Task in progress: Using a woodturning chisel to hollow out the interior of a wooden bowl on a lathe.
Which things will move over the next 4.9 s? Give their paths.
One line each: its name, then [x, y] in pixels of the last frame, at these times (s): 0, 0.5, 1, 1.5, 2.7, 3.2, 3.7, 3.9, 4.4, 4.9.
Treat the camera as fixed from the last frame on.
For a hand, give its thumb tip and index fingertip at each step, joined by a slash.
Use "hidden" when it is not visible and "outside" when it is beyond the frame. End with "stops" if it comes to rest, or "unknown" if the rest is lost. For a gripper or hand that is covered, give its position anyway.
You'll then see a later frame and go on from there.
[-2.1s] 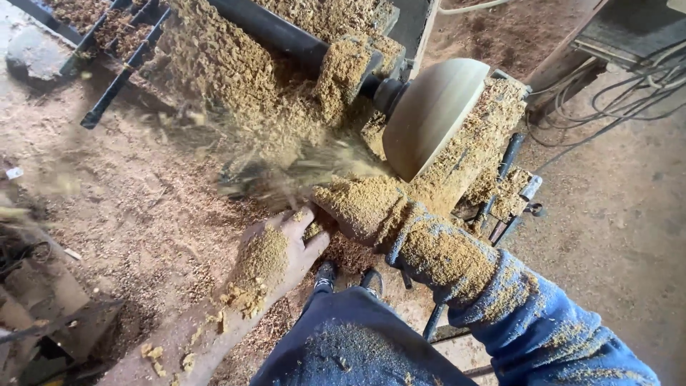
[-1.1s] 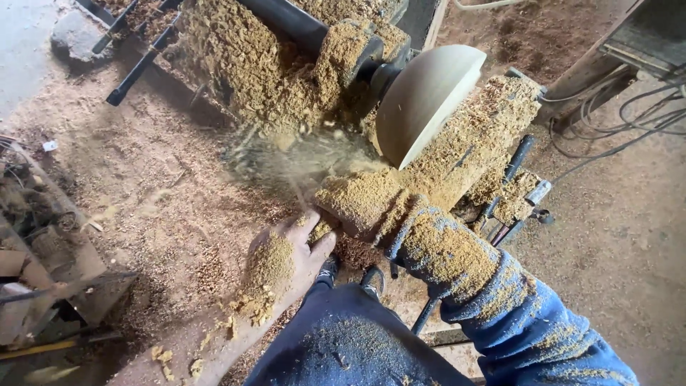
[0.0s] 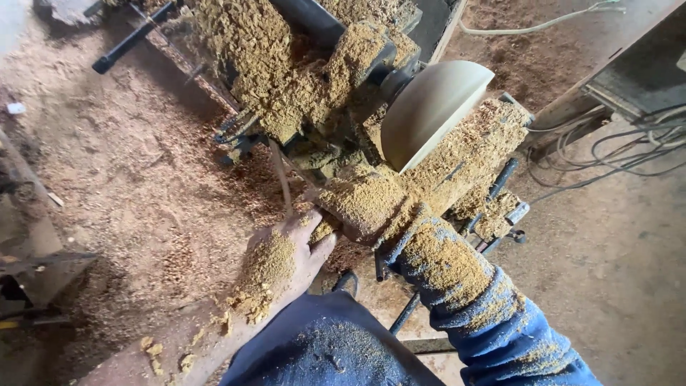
dark metal woodturning chisel: [327, 224] [328, 216] [335, 211] [335, 202] [327, 183] [306, 157] [317, 167] [315, 159] [306, 144] [303, 135]
left hand: [341, 235]/[323, 217] [332, 226]/[318, 211] [323, 218]/[315, 195] [310, 204]/[309, 183] [311, 179]/[306, 161] [295, 154]/[297, 145] [282, 114]/[272, 104] [292, 130]/[300, 136] [294, 137]/[296, 128] [297, 137]/[297, 123]
right hand: [343, 208]/[350, 210] [346, 220]/[347, 235] [361, 212]/[357, 225] [357, 209]/[352, 211] [350, 190]/[353, 199] [328, 164]/[310, 121] [348, 191]/[348, 171] [341, 188]/[341, 167] [316, 164]/[317, 142] [317, 132]/[324, 123]

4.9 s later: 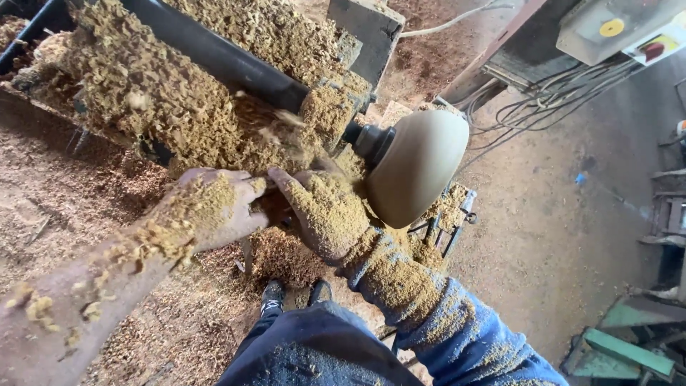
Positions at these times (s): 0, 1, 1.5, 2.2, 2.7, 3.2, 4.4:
dark metal woodturning chisel: [274, 202] [276, 199] [270, 211] [272, 223] [278, 229] [259, 234] [314, 278]
left hand: [276, 214]/[264, 190] [268, 206]/[259, 207] [292, 212]/[283, 187] [296, 233]/[288, 227] [294, 230]/[277, 221] [300, 256]/[279, 251] [351, 293]/[319, 280]
right hand: [286, 191]/[288, 177] [278, 172]/[290, 200] [298, 203]/[289, 206] [311, 234]/[272, 186] [336, 223]/[339, 173] [276, 218]/[261, 202] [316, 233]/[328, 257]

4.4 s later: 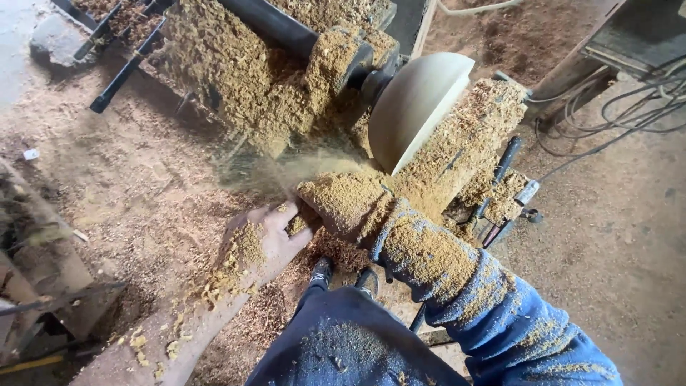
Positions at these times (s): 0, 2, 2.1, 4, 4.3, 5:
dark metal woodturning chisel: [305, 218] [282, 274] [265, 285] hidden [295, 226] [275, 215]
left hand: [322, 226]/[302, 215] [245, 300]/[262, 270] [234, 306]/[260, 277] unknown
right hand: [325, 188]/[326, 206] [290, 265]/[285, 260] [278, 280]/[266, 276] unknown

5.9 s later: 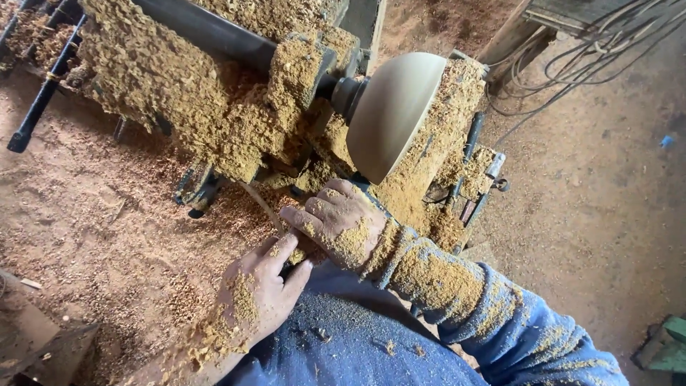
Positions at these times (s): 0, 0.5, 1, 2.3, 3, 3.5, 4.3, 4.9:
dark metal woodturning chisel: [304, 247] [297, 241] [293, 232] [274, 211] [270, 196] [292, 196] [279, 191] [270, 181]
left hand: [308, 262]/[295, 240] [301, 255]/[293, 235] [292, 247]/[290, 226] [271, 220]/[263, 211] [267, 204]/[263, 183] [255, 207]/[258, 190] [257, 200]/[256, 183] [260, 188]/[263, 167]
right hand: [298, 236]/[284, 206] [296, 221]/[279, 200] [297, 227]/[274, 192] [296, 195]/[264, 173] [285, 183]/[256, 164] [334, 177]/[324, 171] [295, 202]/[289, 173] [299, 202]/[265, 164]

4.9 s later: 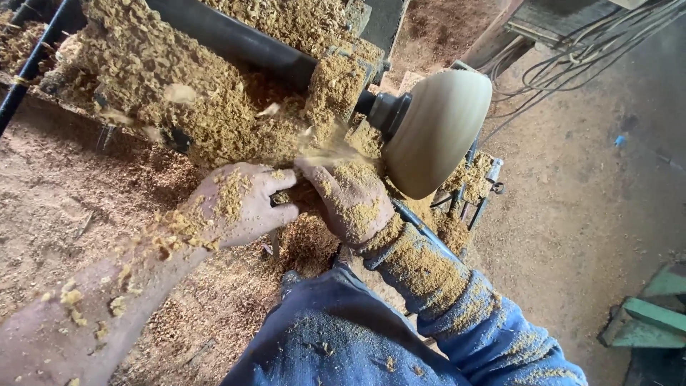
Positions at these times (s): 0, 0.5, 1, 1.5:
left hand: [300, 201]/[295, 179] [298, 197]/[296, 169] [303, 193]/[297, 167] [292, 194]/[290, 166]
right hand: [324, 212]/[291, 175] [288, 200]/[273, 158] [298, 186]/[295, 160] [291, 178]/[285, 148]

